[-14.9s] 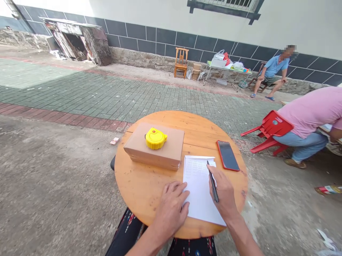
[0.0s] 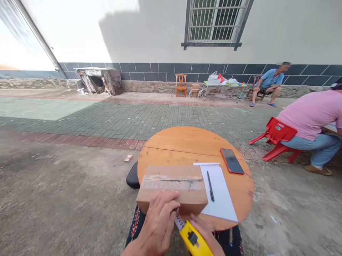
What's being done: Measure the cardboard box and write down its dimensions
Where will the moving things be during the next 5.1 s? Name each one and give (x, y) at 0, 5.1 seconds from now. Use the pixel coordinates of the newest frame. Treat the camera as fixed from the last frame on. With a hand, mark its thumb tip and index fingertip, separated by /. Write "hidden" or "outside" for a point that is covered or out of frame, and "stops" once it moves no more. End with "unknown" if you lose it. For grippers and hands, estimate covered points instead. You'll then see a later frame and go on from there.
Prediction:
brown cardboard box: (173, 189) (175, 173)
left hand: (170, 213)/(179, 208) (153, 153)/(157, 156)

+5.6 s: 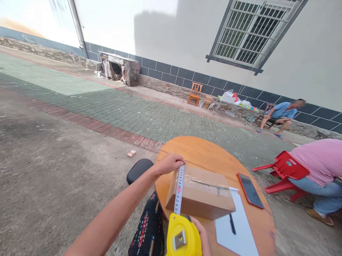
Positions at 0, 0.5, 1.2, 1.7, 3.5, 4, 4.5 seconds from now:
brown cardboard box: (200, 193) (197, 194) (197, 194) (197, 194) (201, 189) (197, 168) (192, 166)
yellow tape measure: hidden hidden (242, 179) (243, 182) hidden (232, 177) (223, 166)
left hand: (181, 164)/(184, 168) (179, 158)/(180, 158) (183, 167)/(179, 170) (183, 167)/(179, 170) (205, 207)/(212, 206) (214, 150)/(210, 152) (207, 149)/(203, 150)

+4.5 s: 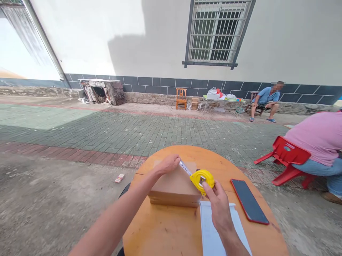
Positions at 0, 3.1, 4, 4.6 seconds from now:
brown cardboard box: (174, 185) (163, 204) (158, 195) (158, 195)
yellow tape measure: (203, 181) (167, 192) stops
left hand: (183, 161)/(181, 163) (142, 227)/(138, 208) unknown
right hand: (204, 181)/(204, 178) (191, 224)/(191, 204) (255, 254)/(245, 248) outside

